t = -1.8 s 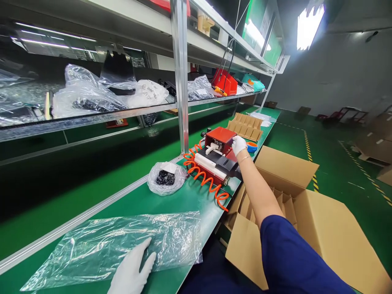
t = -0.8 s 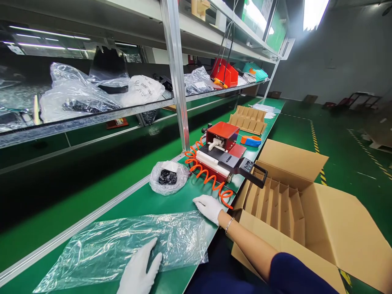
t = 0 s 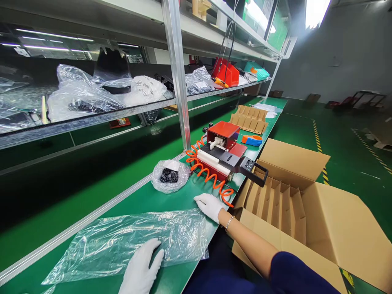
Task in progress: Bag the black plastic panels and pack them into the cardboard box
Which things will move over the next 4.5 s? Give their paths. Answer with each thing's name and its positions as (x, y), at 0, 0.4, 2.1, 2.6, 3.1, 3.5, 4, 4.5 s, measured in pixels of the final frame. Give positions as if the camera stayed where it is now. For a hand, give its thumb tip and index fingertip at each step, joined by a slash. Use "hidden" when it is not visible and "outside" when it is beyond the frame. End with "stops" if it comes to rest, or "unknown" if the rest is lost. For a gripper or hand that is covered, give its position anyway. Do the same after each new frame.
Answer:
black plastic panel: (240, 163) (240, 163) (197, 214) (59, 226) (67, 215) (105, 179) (106, 183) (97, 198)
clear plastic bag: (130, 243) (132, 243) (90, 263) stops
left hand: (159, 250)/(160, 244) (159, 250)/(160, 243) (182, 256)/(182, 248) (111, 256)/(112, 246) unknown
right hand: (198, 202)/(192, 201) (214, 191)/(208, 185) (204, 165)/(201, 151) (125, 270)/(134, 232) (149, 230)/(145, 220) (159, 227)/(165, 206) (159, 224)/(164, 206) (157, 220)/(156, 209)

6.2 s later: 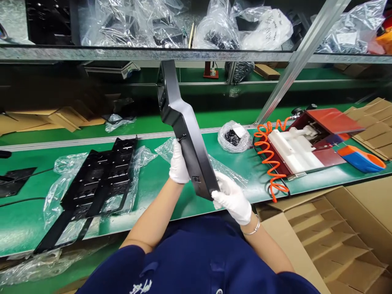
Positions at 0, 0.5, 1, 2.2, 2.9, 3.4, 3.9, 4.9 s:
black plastic panel: (186, 131) (189, 146) (199, 149) (255, 181) (279, 185) (320, 230) (298, 230) (215, 175)
clear plastic bag: (214, 166) (214, 166) (214, 166) (214, 166) (214, 166) (196, 164) stops
right hand: (210, 193)/(204, 172) (208, 201)/(202, 187) (248, 178)/(241, 171) (296, 189)/(311, 196) (346, 215)/(347, 212) outside (363, 257)/(351, 244) (252, 186)/(250, 178)

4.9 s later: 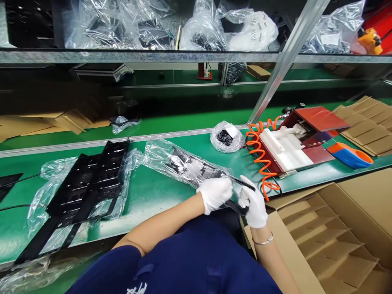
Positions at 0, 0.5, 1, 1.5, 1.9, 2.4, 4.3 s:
black plastic panel: (205, 176) (198, 171) (196, 166) (198, 169) (199, 170) (191, 161) (361, 279)
clear plastic bag: (187, 167) (194, 170) (199, 171) (200, 175) (202, 176) (191, 162) (356, 279)
right hand: (242, 185)/(241, 178) (227, 181)/(227, 175) (243, 184)/(241, 180) (211, 186)/(209, 177) (224, 194)/(220, 180) (229, 197)/(228, 178) (367, 285)/(373, 291)

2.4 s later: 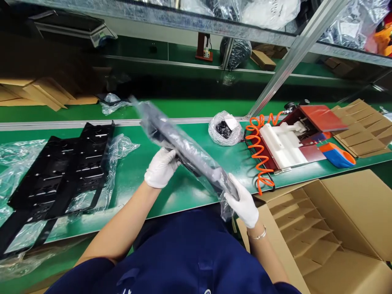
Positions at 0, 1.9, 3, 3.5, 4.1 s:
black plastic panel: (189, 154) (325, 259) hidden hidden hidden
clear plastic bag: (189, 155) (322, 260) hidden hidden hidden
black plastic panel: hidden hidden (134, 82) (134, 82) (202, 155)
clear plastic bag: (115, 103) (115, 103) (115, 103) (87, 74) (169, 155)
right hand: (225, 192)/(226, 173) (334, 266)/(337, 270) (141, 108)/(141, 112) (126, 91)/(130, 96) (220, 174)/(218, 175)

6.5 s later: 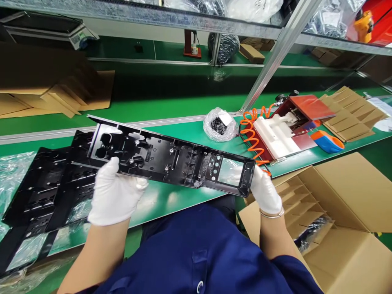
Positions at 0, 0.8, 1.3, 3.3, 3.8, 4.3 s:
black plastic panel: (175, 161) (175, 146) (133, 147) (134, 173) (133, 169) (134, 167)
left hand: (119, 154)/(129, 148) (109, 152)/(141, 137) (124, 165)/(107, 141) unknown
right hand: (258, 169)/(238, 165) (219, 171)/(223, 179) (224, 164)/(221, 166) (225, 165)/(220, 166) (227, 167)/(222, 168) (234, 171)/(228, 173)

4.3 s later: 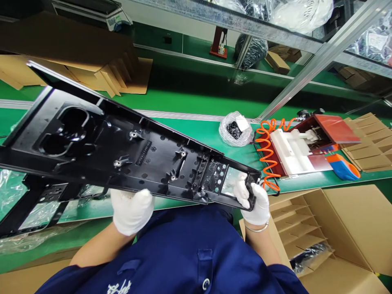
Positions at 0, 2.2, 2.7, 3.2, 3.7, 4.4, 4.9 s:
black plastic panel: (159, 159) hidden (177, 174) (154, 166) (136, 161) (138, 165) (138, 165)
clear plastic bag: hidden hidden (198, 174) (175, 184) (160, 187) (165, 187) (165, 187)
black plastic panel: (52, 196) (52, 196) (52, 196) (57, 156) (25, 157) (192, 142) (252, 169)
clear plastic bag: (120, 158) (120, 158) (120, 158) (120, 158) (120, 158) (113, 158) (115, 133)
left hand: (146, 181)/(135, 157) (81, 165)/(84, 162) (83, 162)/(82, 164) (101, 182)/(102, 182) (90, 183)/(91, 187) (117, 152)/(115, 146) (83, 101)/(96, 123)

